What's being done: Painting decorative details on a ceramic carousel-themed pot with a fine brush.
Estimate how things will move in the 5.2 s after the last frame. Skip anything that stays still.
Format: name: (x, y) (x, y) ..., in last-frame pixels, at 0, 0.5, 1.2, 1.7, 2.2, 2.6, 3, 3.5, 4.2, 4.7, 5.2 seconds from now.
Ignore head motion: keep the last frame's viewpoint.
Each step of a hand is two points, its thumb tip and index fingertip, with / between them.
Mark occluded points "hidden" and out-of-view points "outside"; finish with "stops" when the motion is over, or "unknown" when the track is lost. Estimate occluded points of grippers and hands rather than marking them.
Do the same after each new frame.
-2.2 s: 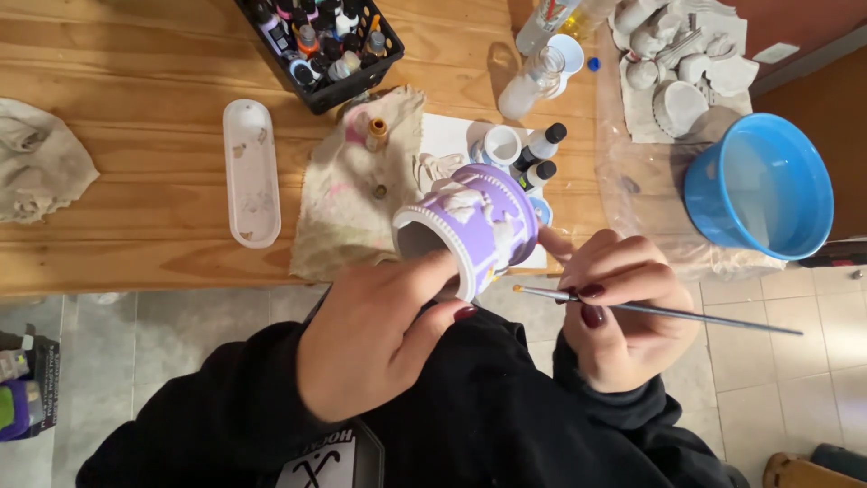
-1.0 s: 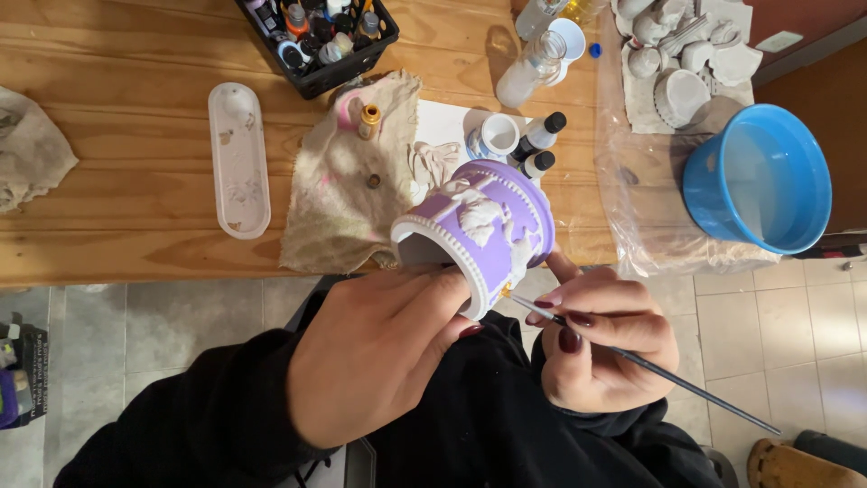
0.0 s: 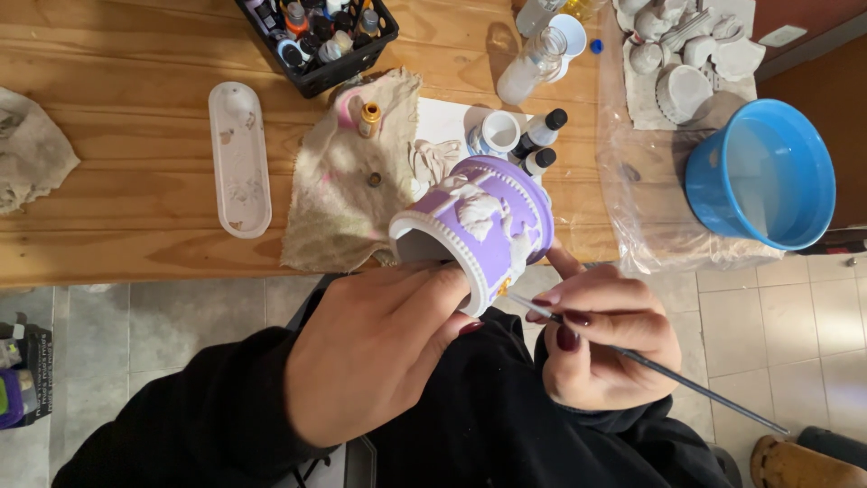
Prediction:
purple ceramic carousel pot: (473, 229) (472, 228) (471, 227) (469, 230) (457, 239) (449, 239) (445, 237) (443, 235) (442, 234) (445, 238) (430, 237)
fine black-handled paintbrush: (646, 362) (642, 366) (638, 367) (636, 366) (655, 326) (633, 319) (622, 317) (619, 317) (615, 317) (637, 318) (557, 353)
left hand: (468, 323)/(469, 280) (467, 323)/(470, 275) (469, 322)/(472, 271) (470, 324)/(463, 273) (449, 300)/(448, 262) (446, 295)/(438, 282) (445, 295)/(432, 272) (447, 293)/(429, 277) (442, 293)/(431, 277) (432, 291)/(425, 267) (425, 286)/(424, 251)
right hand: (565, 321)/(581, 318) (559, 330)/(575, 323) (557, 329)/(574, 325) (553, 331)/(572, 324) (575, 304)/(580, 303) (547, 292)/(553, 292) (532, 291)/(539, 286) (531, 292)/(536, 287) (525, 294)/(531, 299) (558, 296)/(565, 283) (503, 305)/(514, 305)

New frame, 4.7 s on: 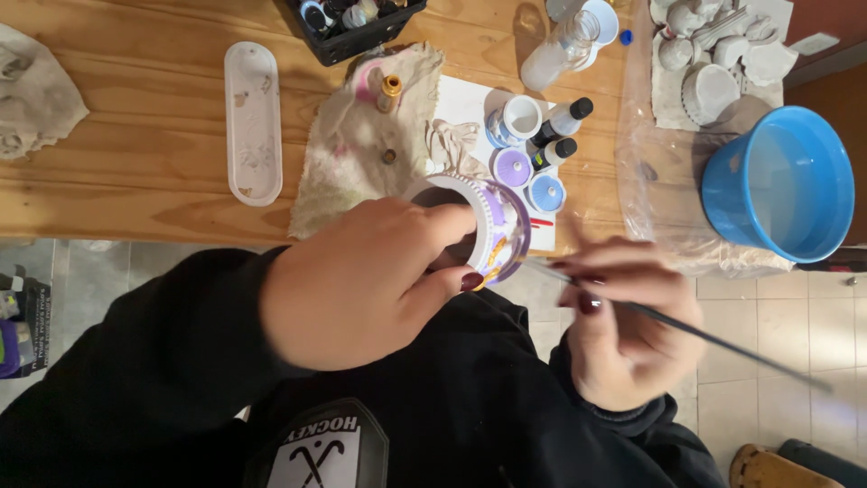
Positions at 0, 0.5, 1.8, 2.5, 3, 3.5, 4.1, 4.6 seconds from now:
purple ceramic carousel pot: (474, 226) (458, 225) (453, 225) (453, 225) (456, 232) (488, 262) stops
fine black-handled paintbrush: (675, 324) (584, 354) (584, 356) (583, 357) (601, 357) (659, 308) (645, 311) (641, 318)
left hand: (457, 280)/(450, 256) (449, 275)/(450, 239) (448, 274)/(445, 248) (444, 275)/(441, 249) (436, 272)/(432, 247) (452, 278)/(466, 280) (450, 285)/(474, 279) (455, 285)/(472, 282)
right hand: (590, 295)/(598, 283) (527, 300)/(541, 301) (513, 298)/(529, 299) (513, 300)/(530, 300) (528, 299)/(549, 302) (575, 277)/(591, 282) (556, 274)/(579, 277) (554, 279)/(576, 286)

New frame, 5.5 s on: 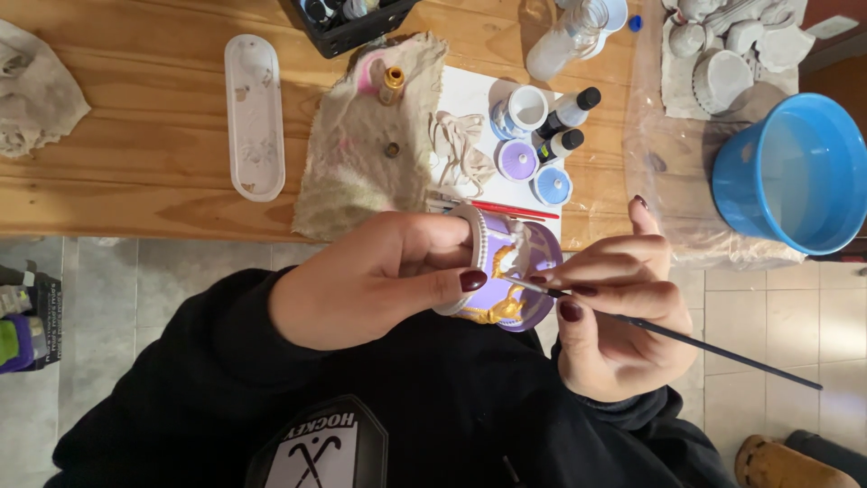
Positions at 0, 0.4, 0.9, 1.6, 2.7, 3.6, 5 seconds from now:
purple ceramic carousel pot: (503, 267) (503, 267) (503, 267) (504, 267) (501, 266) (496, 258) (347, 201)
fine black-handled paintbrush: (660, 331) (657, 333) (660, 333) (666, 334) (669, 331) (717, 324) (411, 168)
left hand: (461, 289)/(488, 285) (464, 290)/(494, 285) (465, 289)/(491, 285) (473, 284)/(500, 282) (469, 282)/(499, 282) (458, 276)/(486, 274) (312, 205)/(328, 195)
right hand: (567, 285)/(591, 294) (564, 289)/(591, 298) (570, 291)/(594, 296) (575, 288)/(600, 297) (581, 283)/(605, 295) (645, 285)/(661, 286) (405, 173)/(400, 168)

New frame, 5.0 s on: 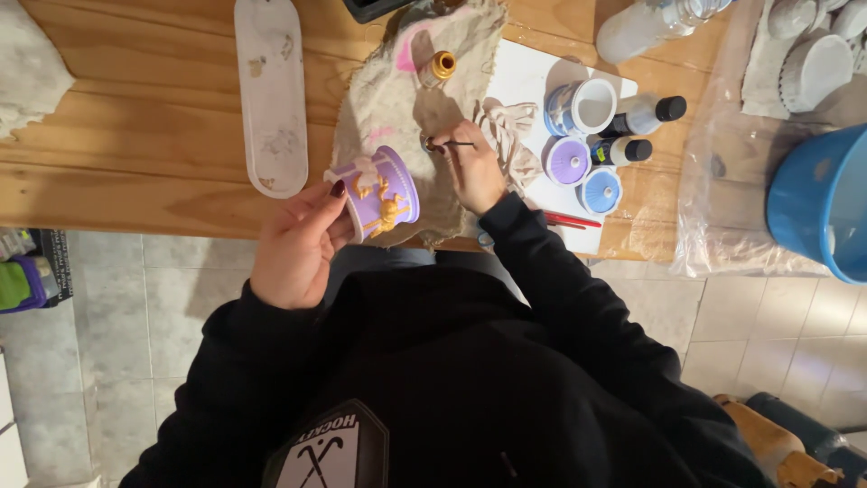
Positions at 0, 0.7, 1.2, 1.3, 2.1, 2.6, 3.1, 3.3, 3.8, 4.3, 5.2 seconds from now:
purple ceramic carousel pot: (375, 194) (456, 195) (532, 296) (538, 312) (546, 325) (541, 326) (534, 321) (532, 318) (530, 310) (528, 315) (535, 314)
fine black-handled paintbrush: (452, 144) (763, 243) outside outside outside outside outside outside outside outside outside
left hand: (334, 198)/(354, 185) (413, 241)/(447, 204) (507, 389)/(538, 367) (520, 408)/(545, 393) (528, 418)/(549, 405) (533, 421)/(557, 411) (525, 412)/(550, 410) (525, 412)/(542, 415) (523, 407)/(538, 405) (522, 408)/(541, 407) (512, 410)/(536, 391)
right hand: (445, 149)/(440, 143) (742, 245)/(757, 222) outside outside outside outside outside outside outside outside outside

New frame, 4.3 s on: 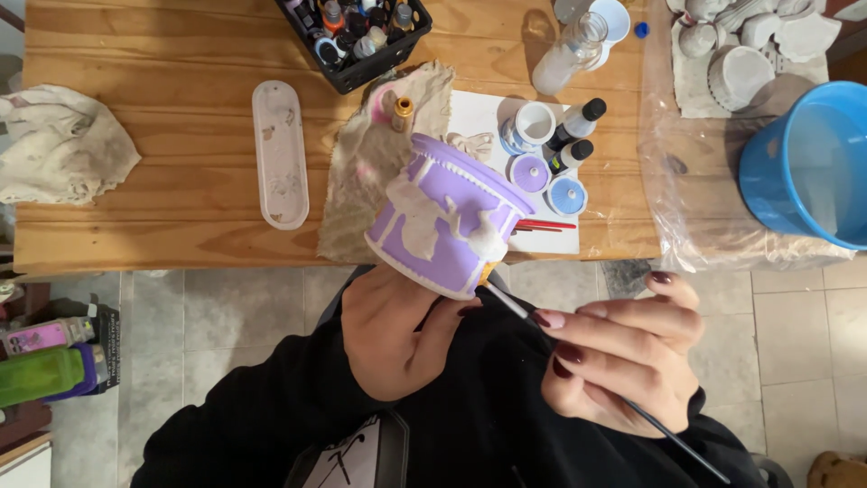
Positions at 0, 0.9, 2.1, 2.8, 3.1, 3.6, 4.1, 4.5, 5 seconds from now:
purple ceramic carousel pot: (447, 217) (448, 210) (463, 215) (464, 218) (462, 215) (486, 234) (483, 267) (507, 185) (437, 166)
fine black-handled paintbrush: (606, 381) (623, 373) (605, 372) (621, 295) (626, 290) (700, 231) (573, 220) (617, 205) (527, 234)
left hand: (465, 297)/(468, 277) (453, 291)/(460, 263) (454, 291)/(476, 249) (453, 286)/(470, 244) (455, 285)/(471, 252) (433, 243)/(460, 216) (450, 246)/(471, 240) (485, 295)/(441, 174) (495, 228)/(411, 115)
right hand: (565, 337)/(581, 350) (575, 333)/(593, 339) (557, 325)/(575, 332) (584, 287)/(596, 283) (584, 283)/(596, 278) (686, 233)/(672, 198) (517, 295)/(524, 214) (495, 238)/(600, 186) (442, 264)/(522, 221)

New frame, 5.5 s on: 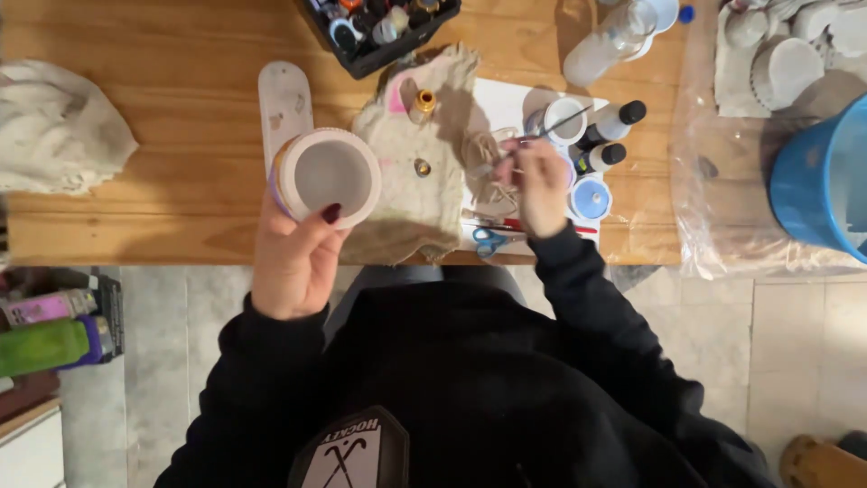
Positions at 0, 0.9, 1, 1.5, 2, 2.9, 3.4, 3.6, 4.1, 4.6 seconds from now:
purple ceramic carousel pot: (327, 179) (374, 230) (376, 230) (378, 215) (499, 242) (586, 310) (565, 327) (558, 330) (565, 328) (569, 329)
fine black-handled paintbrush: (535, 138) (450, 189) (450, 188) (500, 167) (782, 353) outside outside outside outside outside
left hand: (333, 212)/(306, 144) (379, 248)/(366, 216) (380, 247)/(367, 213) (388, 238)/(367, 200) (492, 252)/(491, 244) (587, 343)/(587, 355) (572, 384)/(602, 400) (581, 388)/(601, 402) (592, 394)/(609, 400) (585, 403)/(615, 401)
right hand: (524, 150)/(511, 148) (432, 186)/(435, 183) (432, 185)/(435, 182) (483, 168)/(481, 164) (737, 348)/(747, 325) (689, 479)/(742, 479) (650, 447)/(692, 455) (661, 451)/(694, 462) (668, 450)/(698, 462) (670, 452)/(703, 465)

